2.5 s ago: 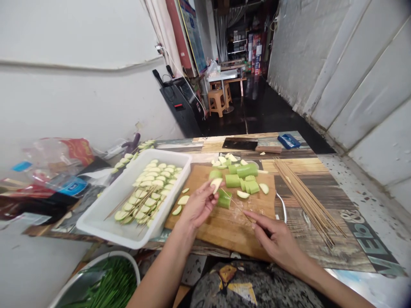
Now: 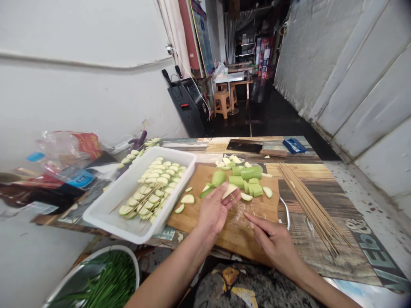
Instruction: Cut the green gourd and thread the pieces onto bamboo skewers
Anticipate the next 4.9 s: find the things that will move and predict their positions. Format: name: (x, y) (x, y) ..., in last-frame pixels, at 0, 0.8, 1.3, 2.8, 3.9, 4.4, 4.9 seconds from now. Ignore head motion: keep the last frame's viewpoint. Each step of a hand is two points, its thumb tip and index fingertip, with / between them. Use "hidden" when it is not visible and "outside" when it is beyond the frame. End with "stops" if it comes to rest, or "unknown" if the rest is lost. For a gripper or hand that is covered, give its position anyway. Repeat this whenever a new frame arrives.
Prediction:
bamboo skewer pair: (245, 213) (246, 210) (248, 211) (263, 224) (268, 222) (271, 220) (245, 214)
half-moon green gourd slice: (229, 190) (239, 199) (242, 199) (188, 202) (189, 192) stops
half-moon green gourd slice: hidden hidden hidden hidden hidden (232, 192) (220, 188)
left hand: (228, 184)/(229, 186) (237, 192)/(239, 194) (243, 203)/(245, 197) (189, 205)/(193, 203) (233, 207)/(242, 196) (234, 203)/(238, 182) (222, 194)/(223, 182)
right hand: (253, 225)/(243, 214) (252, 221)/(242, 208) (254, 218)/(247, 212) (274, 236)/(266, 232) (278, 232)/(270, 227) (280, 229)/(272, 224) (257, 227)/(247, 219)

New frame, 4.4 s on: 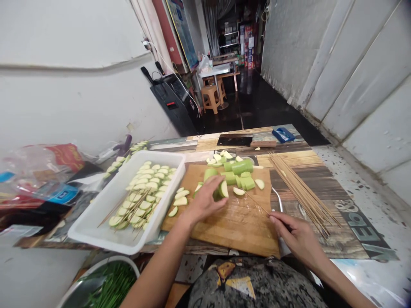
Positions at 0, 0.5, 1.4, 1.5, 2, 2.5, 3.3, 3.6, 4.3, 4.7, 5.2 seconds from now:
bamboo skewer pair: (264, 211) (237, 210) (237, 212) (237, 212) (234, 210) (233, 207) (234, 204) (234, 203) (240, 210) (255, 192) (260, 198)
half-moon green gourd slice: (223, 189) (210, 186) (213, 186) (213, 186) (214, 184) (214, 184) (217, 184) (224, 189) (220, 188) (255, 184) (260, 191)
left hand: (227, 199)/(228, 178) (212, 192)/(213, 180) (210, 189)/(211, 186) (209, 189)/(210, 187) (212, 181)/(214, 181) (211, 181)/(214, 181) (215, 181)/(219, 180) (222, 186)/(225, 185) (221, 188)/(223, 186) (229, 198)/(229, 185) (226, 204)/(229, 192)
right hand: (273, 220)/(266, 215) (250, 221)/(240, 214) (249, 223)/(239, 215) (249, 223)/(239, 215) (245, 220)/(236, 213) (244, 217)/(234, 209) (243, 213)/(233, 205) (240, 209)/(231, 201) (246, 217)/(240, 221) (258, 199)/(250, 198) (267, 205)/(258, 205)

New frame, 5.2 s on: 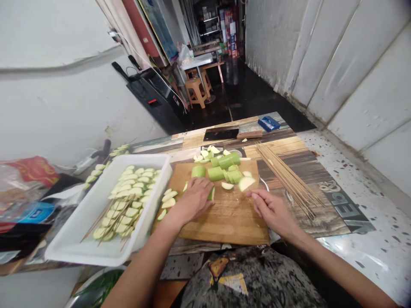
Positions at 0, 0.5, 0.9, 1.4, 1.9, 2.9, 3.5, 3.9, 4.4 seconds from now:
bamboo skewer pair: (247, 190) (245, 195) (245, 198) (225, 206) stops
half-moon green gourd slice: (246, 183) (243, 189) (243, 191) (229, 209) (230, 209) (229, 211) (230, 212) (230, 212) (228, 209)
half-moon green gourd slice: hidden hidden (210, 188) (201, 187) (197, 186) (197, 186) (198, 186) stops
left hand: (215, 200)/(217, 187) (216, 199)/(224, 187) (210, 194)/(213, 183) (196, 187)/(198, 182) (193, 186)/(194, 183) (193, 185)/(195, 182) (193, 186)/(195, 183) (196, 185)/(199, 180) (195, 183)/(198, 179)
right hand: (253, 196)/(246, 197) (250, 201)/(244, 202) (251, 204)/(244, 203) (242, 220)/(232, 215) (244, 221)/(232, 214) (243, 223)/(230, 216) (245, 225)/(234, 218) (244, 224)/(233, 217) (241, 223)/(230, 213)

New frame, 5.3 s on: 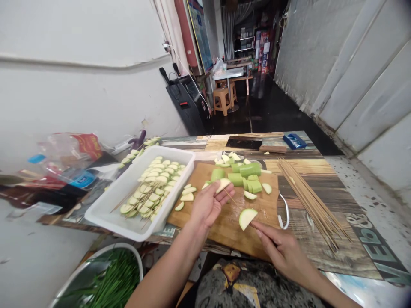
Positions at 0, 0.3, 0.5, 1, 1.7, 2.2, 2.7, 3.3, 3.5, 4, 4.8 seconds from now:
bamboo skewer pair: (243, 212) (243, 213) (243, 213) (243, 211) (242, 210) (242, 210) (242, 211) (244, 211) (247, 210) (265, 203) (264, 203)
half-moon green gourd slice: (247, 218) (247, 219) (247, 219) (248, 217) (247, 216) (246, 216) (247, 217) (247, 214) (249, 212) (266, 206) (266, 207)
half-moon green gourd slice: (223, 185) (222, 185) (222, 184) (223, 186) (226, 187) (226, 189) (228, 191) (237, 199) (242, 201) (261, 195) (260, 195)
left hand: (220, 182)/(222, 181) (219, 182)/(220, 181) (219, 182)/(220, 181) (221, 183)/(223, 182) (224, 184)/(226, 183) (224, 185)/(227, 185) (225, 187)/(228, 187) (236, 194)/(239, 194) (237, 195)/(241, 192) (226, 201)/(234, 187) (228, 200)/(234, 183)
right hand: (261, 235)/(249, 224) (261, 236)/(248, 223) (260, 235)/(247, 222) (260, 234)/(248, 221) (259, 233)/(247, 221) (259, 234)/(247, 222) (261, 236)/(248, 222) (259, 232)/(248, 218) (263, 229)/(251, 217) (276, 223)/(268, 216) (275, 224)/(266, 217)

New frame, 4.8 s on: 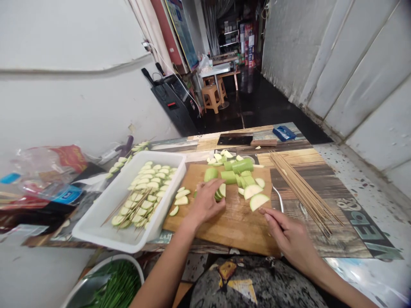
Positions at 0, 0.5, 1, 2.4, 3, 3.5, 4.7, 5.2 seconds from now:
bamboo skewer pair: (257, 198) (257, 198) (252, 201) (240, 210) (240, 210) (238, 209) (239, 209) (240, 203)
half-moon green gourd slice: (259, 202) (259, 202) (255, 206) (244, 214) (244, 214) (242, 214) (243, 213) (240, 203)
half-moon green gourd slice: (252, 191) (253, 192) (248, 195) (235, 204) (236, 204) (234, 203) (235, 203) (231, 192)
half-moon green gourd slice: (222, 190) (221, 186) (220, 182) (214, 183) (218, 185) (219, 186) (228, 194) (225, 185)
left hand: (222, 199)/(227, 181) (229, 197)/(226, 184) (221, 186)/(219, 184) (211, 184)/(212, 182) (216, 185)/(216, 183) (214, 183)/(218, 180) (224, 185)/(229, 185) (237, 195)/(242, 193)
right hand: (268, 218)/(259, 212) (269, 218)/(260, 212) (266, 222)/(256, 214) (257, 229)/(246, 221) (257, 230)/(246, 220) (255, 230)/(243, 220) (256, 231)/(243, 222) (250, 218)/(244, 222)

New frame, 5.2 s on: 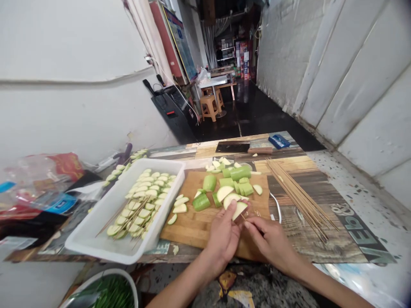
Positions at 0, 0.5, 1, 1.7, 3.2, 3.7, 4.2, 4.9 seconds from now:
bamboo skewer pair: (239, 210) (241, 208) (239, 212) (240, 212) (254, 209) (257, 212) (256, 212) (242, 221)
half-moon green gourd slice: (240, 210) (245, 214) (243, 219) (244, 218) (257, 213) (259, 216) (258, 216) (246, 225)
half-moon green gourd slice: (231, 199) (232, 197) (233, 200) (236, 199) (250, 202) (252, 206) (252, 206) (238, 216)
half-moon green gourd slice: (224, 192) (226, 189) (223, 193) (224, 192) (243, 194) (245, 196) (244, 197) (229, 208)
half-moon green gourd slice: hidden hidden hidden hidden hidden hidden (216, 197) (209, 187)
left hand: (236, 202)/(241, 200) (241, 205)/(248, 205) (229, 194)/(232, 192) (233, 195)/(234, 196) (218, 202)/(216, 188) (216, 206)/(223, 198) (218, 205)/(220, 184) (206, 188)/(209, 185)
right hand: (250, 225)/(243, 230) (250, 226)/(243, 230) (251, 232)/(246, 238) (252, 231)/(244, 233) (264, 225)/(255, 222) (266, 227)/(261, 231) (265, 227)/(257, 228) (256, 236)/(247, 237)

